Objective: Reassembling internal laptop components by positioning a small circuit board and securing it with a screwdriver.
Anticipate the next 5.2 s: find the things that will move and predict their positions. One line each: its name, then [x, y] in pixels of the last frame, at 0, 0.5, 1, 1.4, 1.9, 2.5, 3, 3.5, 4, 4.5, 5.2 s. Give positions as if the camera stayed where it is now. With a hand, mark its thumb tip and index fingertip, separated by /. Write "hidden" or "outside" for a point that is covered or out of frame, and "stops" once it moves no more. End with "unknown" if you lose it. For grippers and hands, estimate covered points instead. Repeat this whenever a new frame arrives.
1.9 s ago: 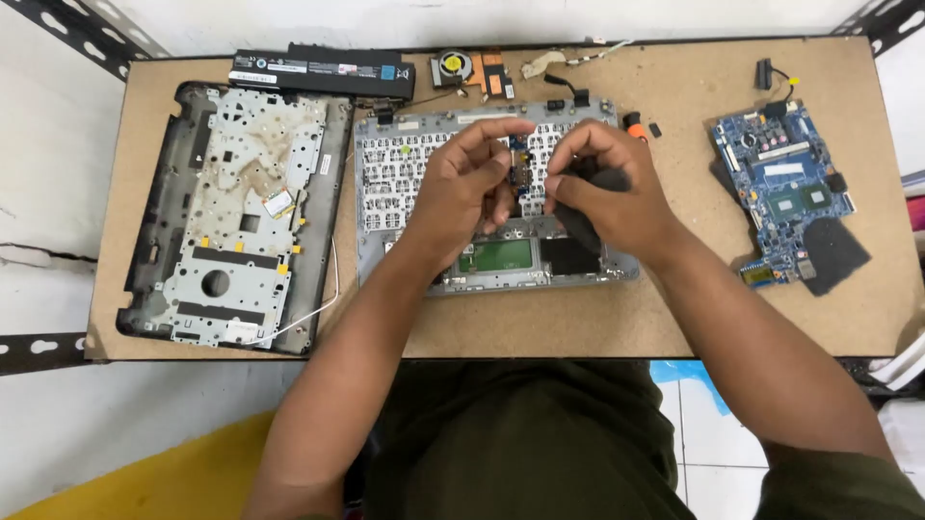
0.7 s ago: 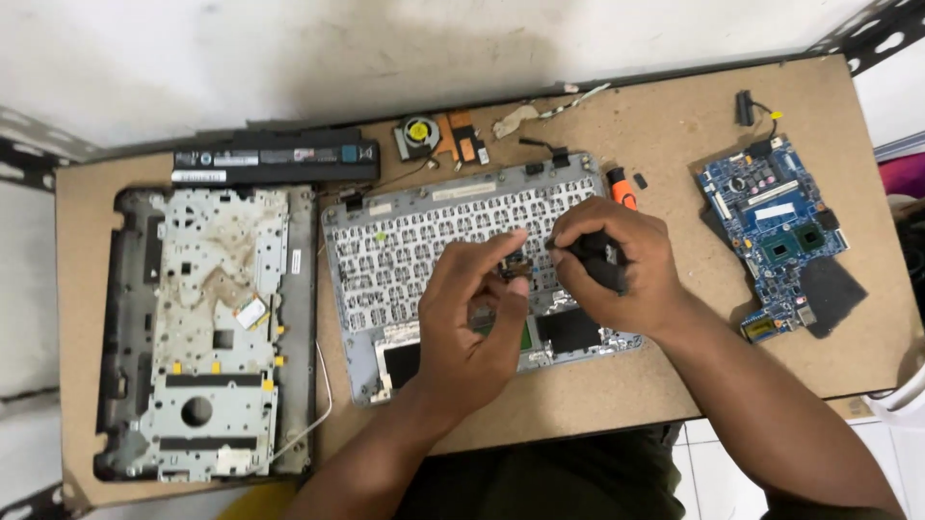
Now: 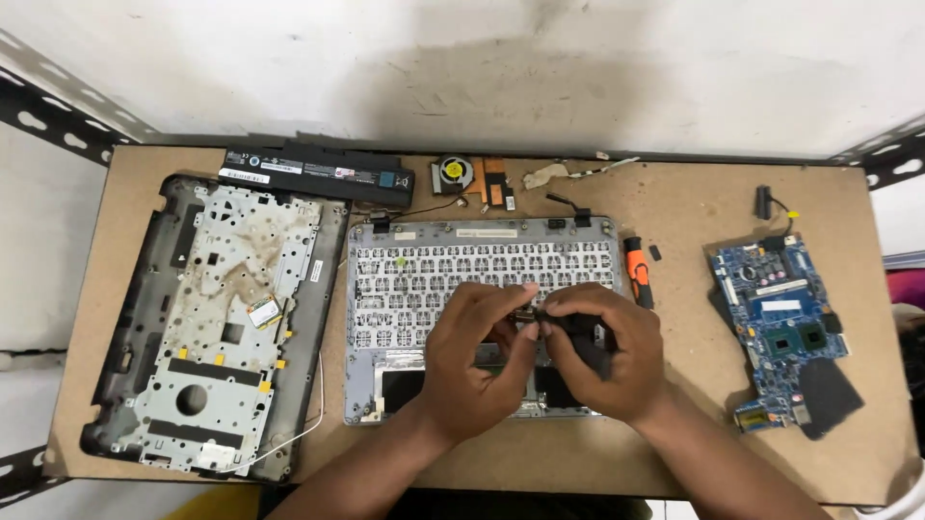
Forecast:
small blue circuit board: [526, 313] [530, 313] [529, 320] [530, 322] [536, 318] [534, 319] [533, 322] [562, 286] [543, 306] [566, 281] [529, 305]
dark gray cleaning cloth: [584, 335] [587, 340] [585, 342] [588, 344] [587, 345] [587, 349] [583, 345] [609, 328] [593, 338] [615, 322] [608, 326]
left hand: [531, 328]/[531, 291] [520, 320]/[533, 283] [523, 329]/[537, 291] [527, 327]/[539, 293] [528, 325]/[545, 292] [532, 327]/[545, 293] [527, 325]/[543, 298] [570, 293]/[583, 242] [546, 314]/[564, 276] [560, 299]/[577, 255] [540, 302]/[546, 303]
right hand: [551, 329]/[552, 310] [546, 319]/[548, 310] [553, 320]/[544, 317] [554, 324]/[551, 321] [553, 328]/[553, 326] [551, 328]/[547, 328] [548, 322]/[546, 326] [576, 300]/[578, 306] [555, 312]/[554, 319] [579, 296]/[585, 294] [571, 295]/[577, 292]

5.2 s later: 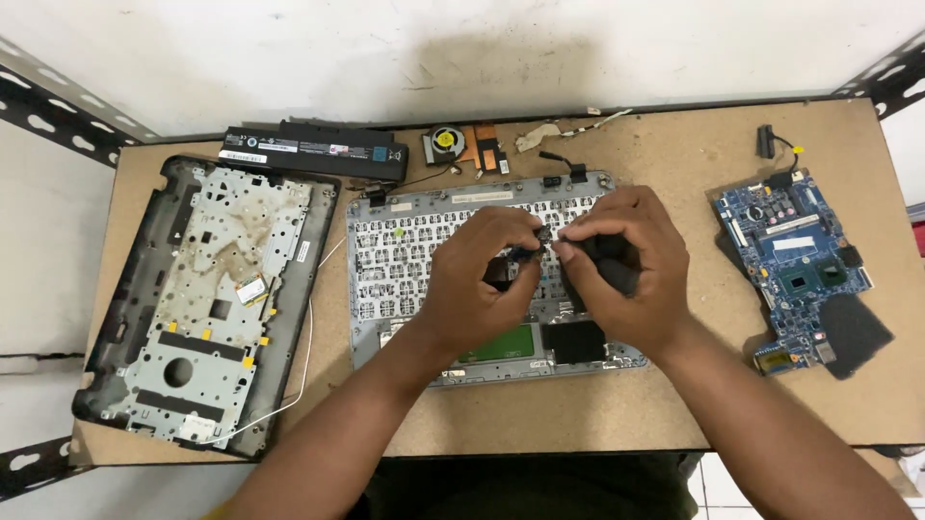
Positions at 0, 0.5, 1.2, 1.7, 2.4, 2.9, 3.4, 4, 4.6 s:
small blue circuit board: [522, 251] [530, 234] [529, 237] [539, 241] [543, 242] [540, 232] [535, 238] [538, 243] [542, 241]
dark gray cleaning cloth: [604, 264] [604, 263] [600, 263] [586, 264] [586, 267] [586, 265] [588, 260] [596, 263] [601, 260]
left hand: [534, 248]/[538, 246] [532, 252]/[533, 259] [541, 248]/[544, 222] [535, 235]/[556, 212] [531, 228]/[550, 210] [523, 229]/[541, 203] [541, 247]/[548, 202] [547, 250]/[547, 208] [548, 249]/[547, 218]

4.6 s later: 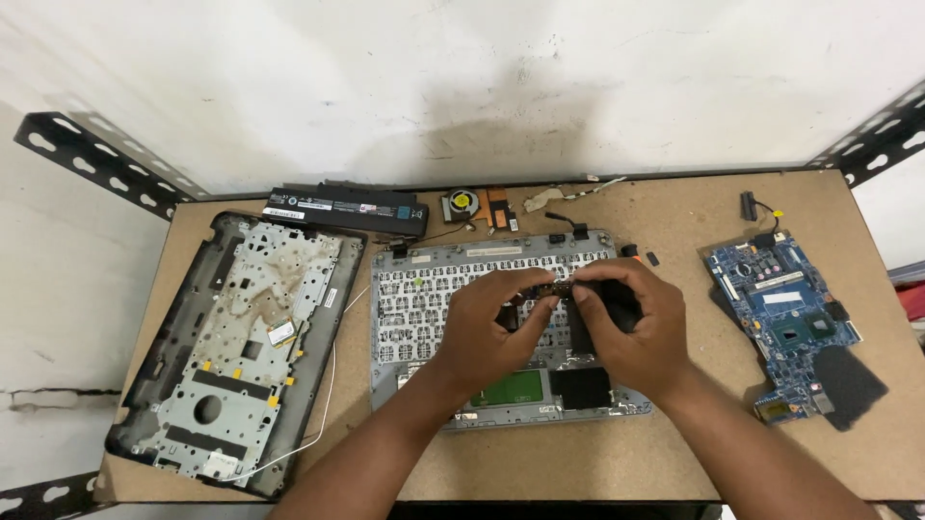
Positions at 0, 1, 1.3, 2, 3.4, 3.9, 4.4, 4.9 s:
dark gray cleaning cloth: [603, 308] [607, 309] [607, 310] [614, 314] [590, 313] [588, 315] stops
left hand: [554, 297]/[553, 270] [549, 287]/[556, 282] [546, 287]/[559, 274] [555, 302]/[553, 282] [550, 297]/[556, 284] [544, 294]/[552, 277] [534, 285]/[540, 275] [538, 287]/[544, 277]
right hand: [578, 284]/[576, 275] [585, 283]/[583, 280] [582, 284]/[581, 281] [579, 294]/[602, 290] [563, 305]/[574, 292] [561, 298]/[580, 288] [552, 313]/[560, 296] [562, 306]/[564, 294]

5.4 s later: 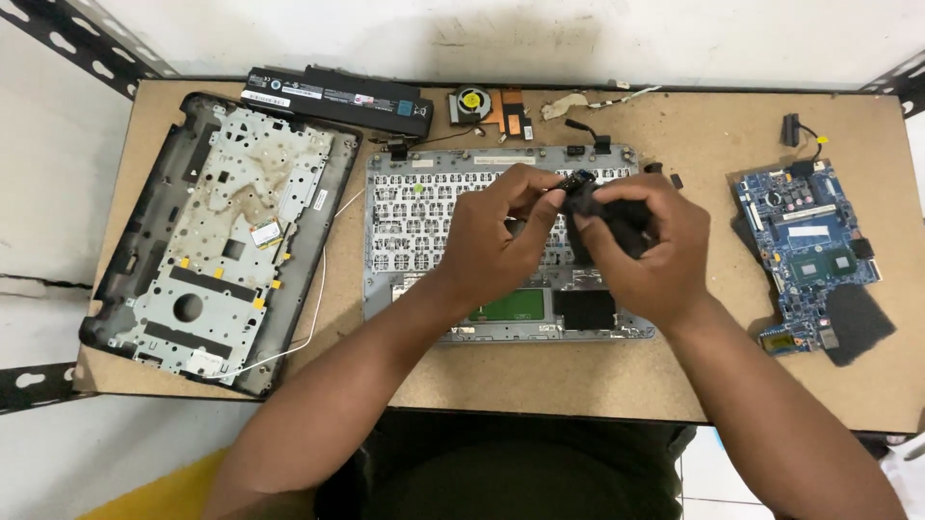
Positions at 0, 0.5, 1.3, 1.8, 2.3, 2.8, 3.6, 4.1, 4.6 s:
small blue circuit board: [574, 183] [570, 186] [582, 189] [596, 196] [591, 192] [583, 200] [576, 192] [556, 194] [571, 192]
dark gray cleaning cloth: [611, 224] [630, 210] [600, 215] [617, 219] [614, 209] [598, 230] [626, 210] [602, 219] [620, 211]
left hand: [556, 191]/[566, 182] [552, 190]/[563, 179] [556, 188]/[569, 172] [578, 213]/[574, 186] [573, 209]/[565, 198] [552, 207]/[563, 197] [565, 200]/[565, 186] [562, 203]/[555, 200] [566, 205]/[570, 195]
right hand: [592, 212]/[597, 198] [605, 198]/[618, 189] [588, 207]/[584, 154] [593, 205]/[599, 177] [590, 200]/[597, 164] [576, 201]/[569, 166] [576, 205]/[600, 171] [577, 218]/[590, 193] [605, 190]/[608, 179]

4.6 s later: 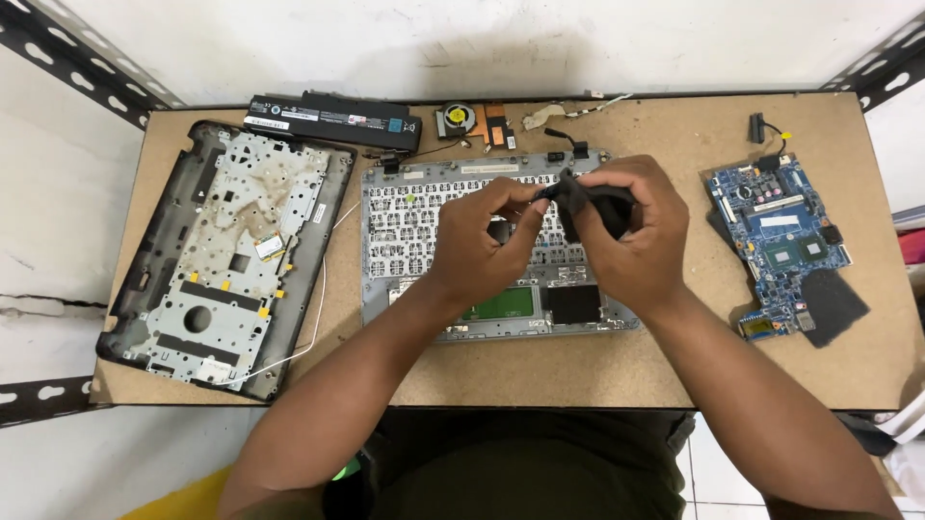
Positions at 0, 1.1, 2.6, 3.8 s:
left hand: [544, 204]/[547, 194] [542, 215]/[554, 169] [549, 212]/[563, 182] [550, 218]/[559, 175]

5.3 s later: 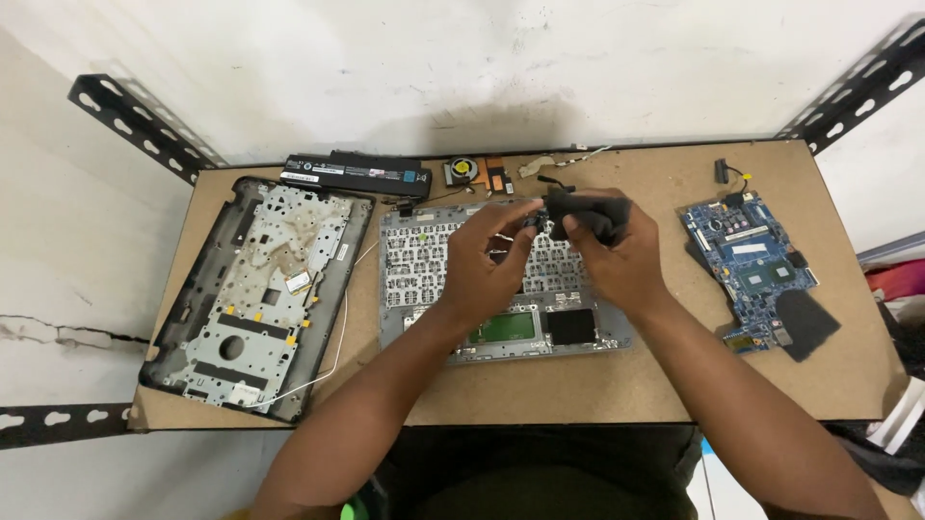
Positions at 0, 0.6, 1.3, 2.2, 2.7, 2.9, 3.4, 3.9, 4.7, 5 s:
dark gray cleaning cloth: [587, 215] [578, 228] [576, 226] [569, 223] [569, 231] [573, 224] [550, 241] [554, 242] [569, 238] [570, 238]
left hand: [528, 225]/[537, 194] [538, 238]/[541, 228] [536, 232]/[538, 225] [533, 229]/[538, 219] [522, 220]/[528, 216] [518, 222]/[527, 209] [523, 227]/[529, 204] [524, 231]/[531, 213] [545, 235]/[541, 227] [542, 236]/[544, 232]
right hand: [566, 217]/[566, 204] [556, 230]/[558, 237] [558, 225]/[555, 239] [560, 235]/[539, 237] [563, 234]/[542, 201] [576, 237]/[549, 187] [545, 260]/[530, 207] [546, 238]/[526, 209] [562, 233]/[544, 227] [567, 233]/[548, 224]

